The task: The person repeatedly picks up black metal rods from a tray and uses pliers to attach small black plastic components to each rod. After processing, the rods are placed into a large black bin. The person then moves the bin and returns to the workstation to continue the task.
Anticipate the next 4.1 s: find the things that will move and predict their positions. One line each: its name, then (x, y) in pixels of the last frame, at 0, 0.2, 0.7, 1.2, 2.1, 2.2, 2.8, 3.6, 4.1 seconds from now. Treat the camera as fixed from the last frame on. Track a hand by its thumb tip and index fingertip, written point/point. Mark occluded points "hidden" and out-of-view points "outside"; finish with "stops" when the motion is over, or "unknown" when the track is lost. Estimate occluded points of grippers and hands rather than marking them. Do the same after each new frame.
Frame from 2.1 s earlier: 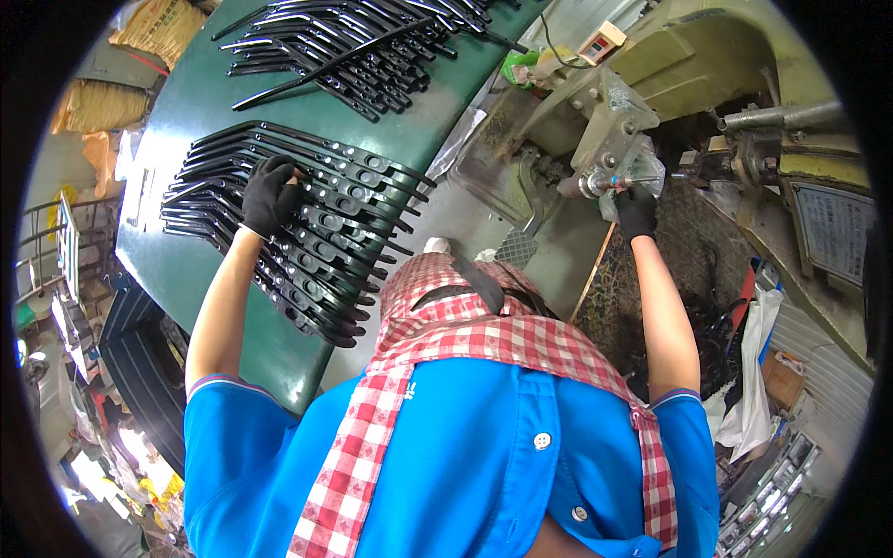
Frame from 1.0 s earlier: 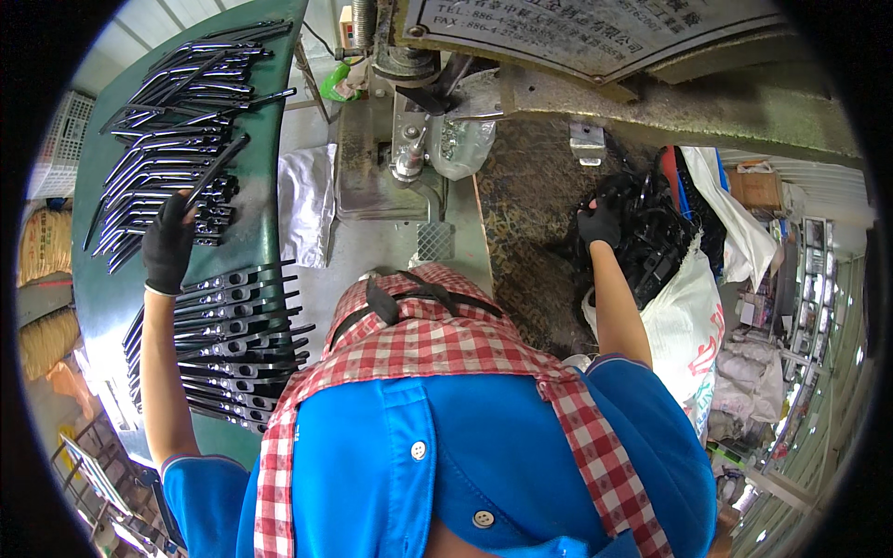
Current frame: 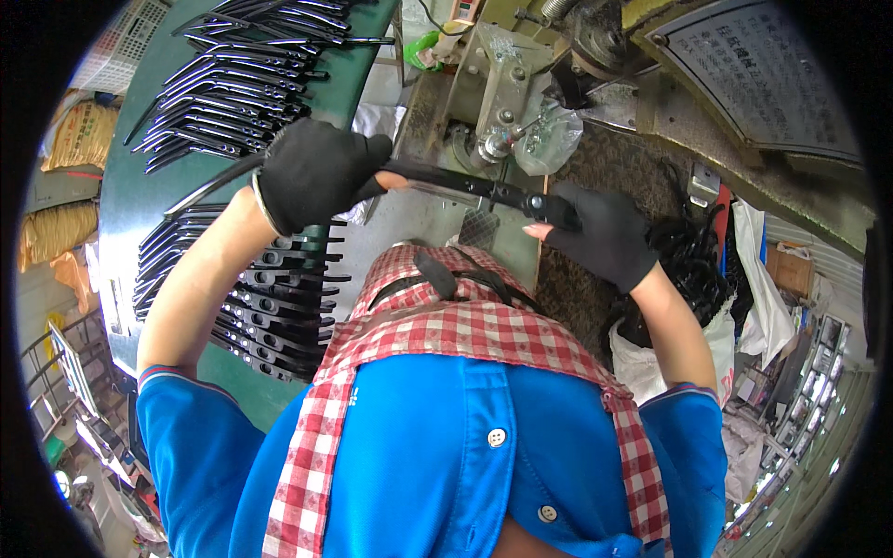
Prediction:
bent black metal rod: (335, 159) (343, 151) (375, 147) (384, 112) (363, 70) (366, 73) (366, 80) (201, 250) hidden
black plastic lever piece: (555, 211) (554, 204) (572, 183) (585, 144) (566, 143) (568, 151) (568, 149) (285, 258) hidden
left hand: (397, 182)/(362, 160) (400, 178)/(364, 159) (427, 166)/(394, 154) (446, 133)/(409, 119) (453, 106)/(447, 84) (445, 108)/(447, 85) (462, 114)/(469, 84) (228, 235)/(229, 222) (225, 178)/(237, 153)
right hand: (538, 233)/(551, 206) (528, 227)/(547, 205) (554, 204)/(573, 176) (561, 157)/(578, 139) (548, 153)/(572, 137) (556, 159)/(574, 140) (529, 142)/(534, 132) (568, 116)/(564, 117) (537, 160)/(541, 154)

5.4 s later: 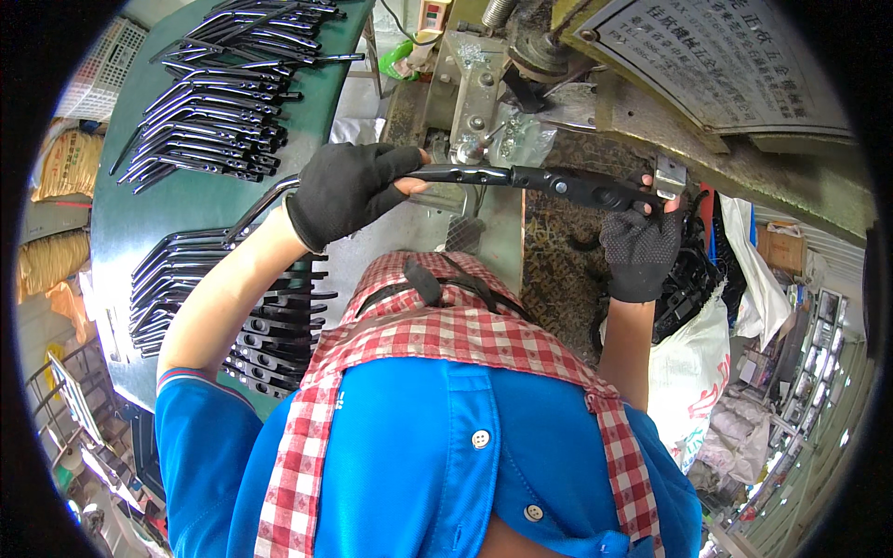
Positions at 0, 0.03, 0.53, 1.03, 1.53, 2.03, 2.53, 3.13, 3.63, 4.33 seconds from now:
bent black metal rod: (370, 173) (369, 173) (362, 176) (364, 176) (345, 194) (342, 184) (355, 164) (357, 106) (337, 90) (337, 95)
black plastic lever piece: (586, 191) (585, 191) (588, 195) (583, 191) (530, 196) (540, 212) (545, 181) (549, 143) (541, 152) (546, 157)
left hand: (417, 188)/(422, 157) (416, 189)/(421, 159) (410, 194)/(408, 167) (413, 191)/(414, 164) (393, 203)/(386, 189) (299, 186)/(278, 189) (299, 173)/(282, 176) (310, 103)/(293, 115) (394, 113)/(405, 89) (424, 123)/(442, 87)
right hand: (676, 198)/(660, 181) (674, 199)/(659, 180) (681, 205)/(661, 180) (673, 201)/(648, 181) (609, 190)/(616, 198) (529, 234)/(545, 212) (529, 203)/(548, 169) (533, 166)/(544, 141) (529, 163)/(552, 150) (503, 184)/(507, 179)

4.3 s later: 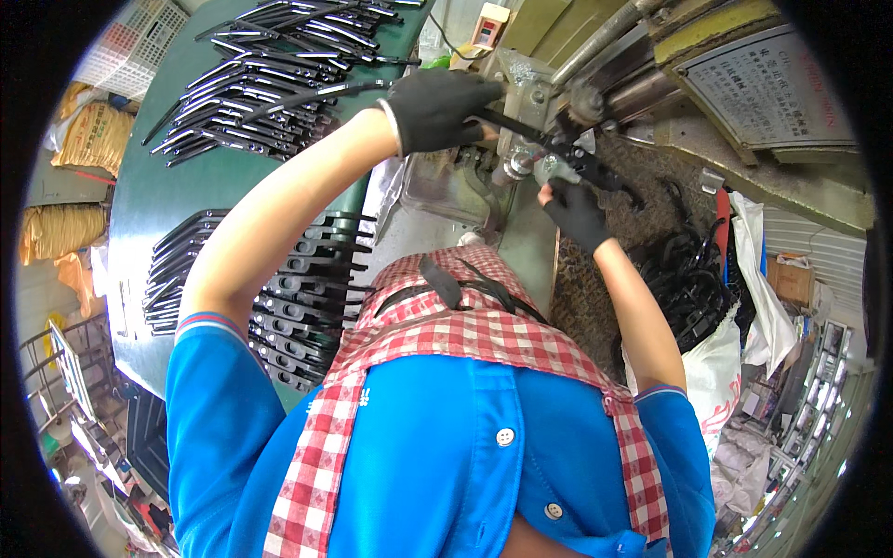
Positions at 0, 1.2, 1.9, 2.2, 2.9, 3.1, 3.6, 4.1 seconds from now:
bent black metal rod: hidden (229, 146) (246, 139) (263, 131) (424, 140) (413, 146) (406, 148) (425, 138)
black plastic lever piece: hidden hidden hidden (621, 264) (582, 210) (573, 215) (578, 212) (591, 187)
left hand: (487, 128)/(505, 98) (229, 153)/(230, 125) (263, 151)/(269, 133) (286, 138)/(302, 121) (471, 165)/(475, 139) (472, 175)/(468, 150) (467, 182)/(454, 159) (493, 169)/(485, 143)
right hand: (543, 197)/(546, 193) (568, 140)/(563, 137) (569, 146)/(574, 141) (626, 234)/(641, 246) (568, 228)/(582, 202) (564, 229)/(574, 199) (560, 234)/(572, 202) (571, 198)/(587, 177)

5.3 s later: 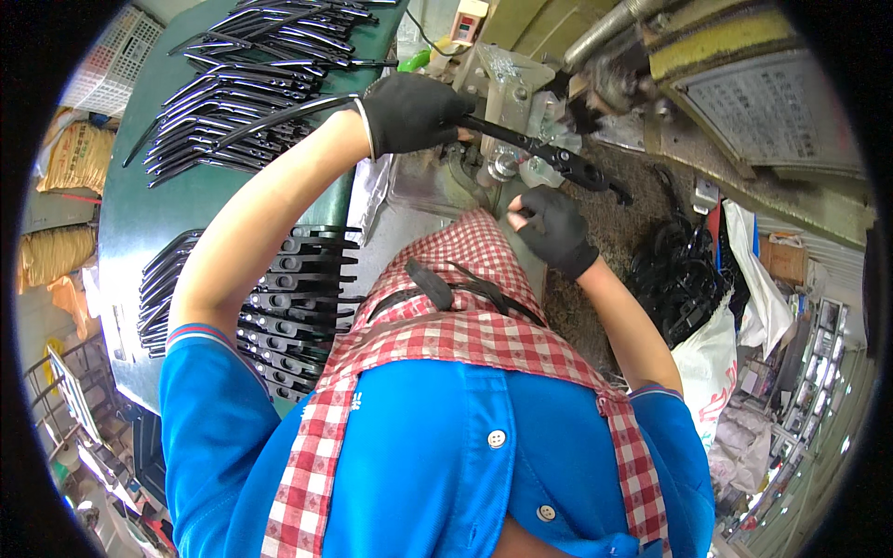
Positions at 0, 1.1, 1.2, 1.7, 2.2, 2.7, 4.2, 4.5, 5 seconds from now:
bent black metal rod: (391, 103) (207, 260) (203, 306) hidden hidden hidden hidden hidden hidden
black plastic lever piece: (579, 169) (315, 247) (299, 301) hidden hidden hidden hidden hidden hidden
bent black metal rod: hidden hidden hidden hidden hidden (221, 158) (401, 188) (398, 187) (400, 166)
black plastic lever piece: hidden hidden hidden hidden hidden hidden (589, 210) (579, 199) (580, 186)
left hand: (463, 135)/(457, 113) (229, 267)/(237, 255) (208, 305)/(216, 295) (199, 336)/(183, 330) (206, 310)/(174, 326) (232, 172)/(228, 138) (447, 205)/(433, 192) (447, 206)/(428, 190) (453, 183)/(430, 169)
right hand: (516, 216)/(521, 208) (539, 148)/(545, 151) (555, 139)/(553, 141) (583, 128)/(580, 124) (569, 132)/(567, 118) (573, 220)/(571, 218) (667, 213)/(646, 204) (596, 172)/(577, 181) (587, 163)/(579, 180)

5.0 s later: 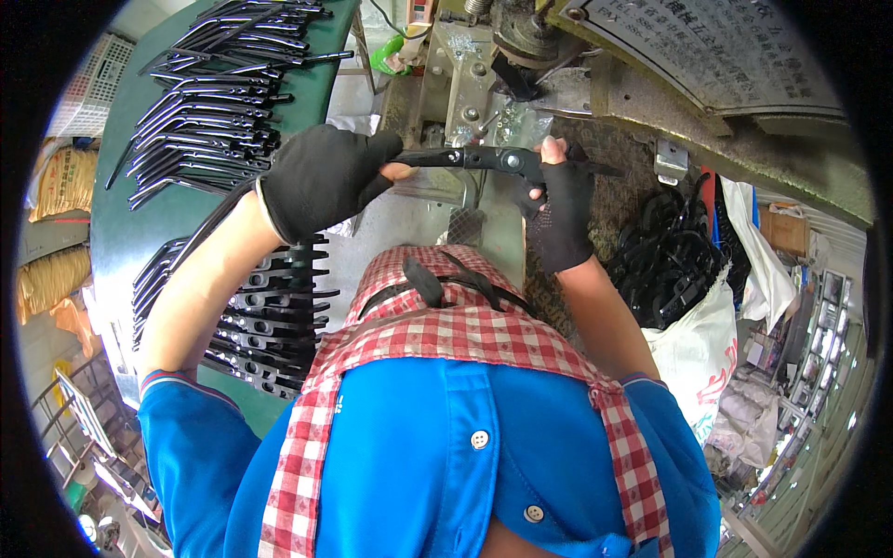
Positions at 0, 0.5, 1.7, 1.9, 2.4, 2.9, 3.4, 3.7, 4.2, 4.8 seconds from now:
bent black metal rod: (342, 165) (348, 107) (341, 102) (343, 107) (355, 117) (185, 315) (192, 308) hidden hidden hidden
black plastic lever piece: (541, 165) (548, 129) (546, 141) (543, 140) (580, 120) (294, 298) (279, 298) hidden hidden hidden
bent black metal rod: hidden hidden hidden hidden hidden hidden hidden hidden (190, 179) (250, 147)
left hand: (398, 175)/(374, 164) (422, 123)/(409, 104) (407, 118)/(414, 100) (405, 126)/(403, 108) (420, 128)/(437, 103) (207, 305)/(210, 300) (201, 284)/(201, 270) (208, 213)/(206, 183) (200, 187)/(201, 174) (275, 149)/(295, 119)
right hand: (547, 138)/(541, 158) (556, 121)/(557, 136) (537, 150)/(528, 150) (528, 150)/(523, 149) (505, 133)/(510, 125) (508, 132)/(509, 125) (508, 127)/(516, 125) (522, 108)/(522, 108) (543, 133)/(548, 122) (662, 215)/(663, 223)

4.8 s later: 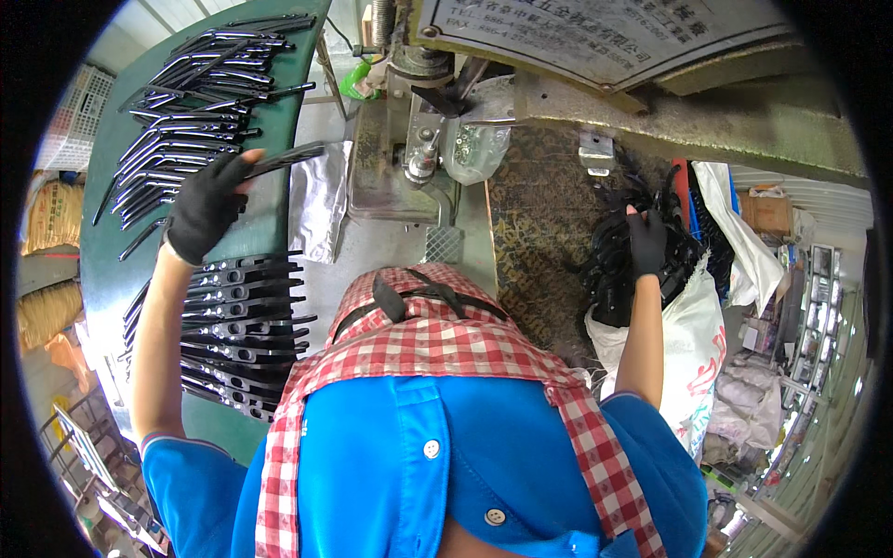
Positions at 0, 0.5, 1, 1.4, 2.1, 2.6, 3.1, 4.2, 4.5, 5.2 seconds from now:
bent black metal rod: (220, 181) (307, 194) (297, 197) (305, 203) (298, 133) (294, 127) (298, 135) (185, 359) hidden hidden
black plastic lever piece: (642, 226) (552, 220) (509, 204) (500, 199) (491, 147) (486, 149) (494, 153) (262, 376) hidden hidden
left hand: (244, 182)/(260, 152) (368, 210)/(364, 184) (364, 208)/(341, 192) (368, 212)/(350, 196) (377, 148)/(368, 134) (375, 144)/(369, 123) (368, 149)/(359, 129) (181, 333)/(178, 333) (175, 289)/(168, 284) (203, 228)/(203, 211)
right hand: (631, 212)/(634, 219) (594, 206)/(586, 215) (494, 225)/(517, 185) (487, 223)/(504, 197) (472, 171)/(488, 158) (474, 180)/(492, 157) (474, 158)/(479, 147) (487, 131)/(489, 136) (460, 112)/(467, 111) (501, 140)/(490, 139)

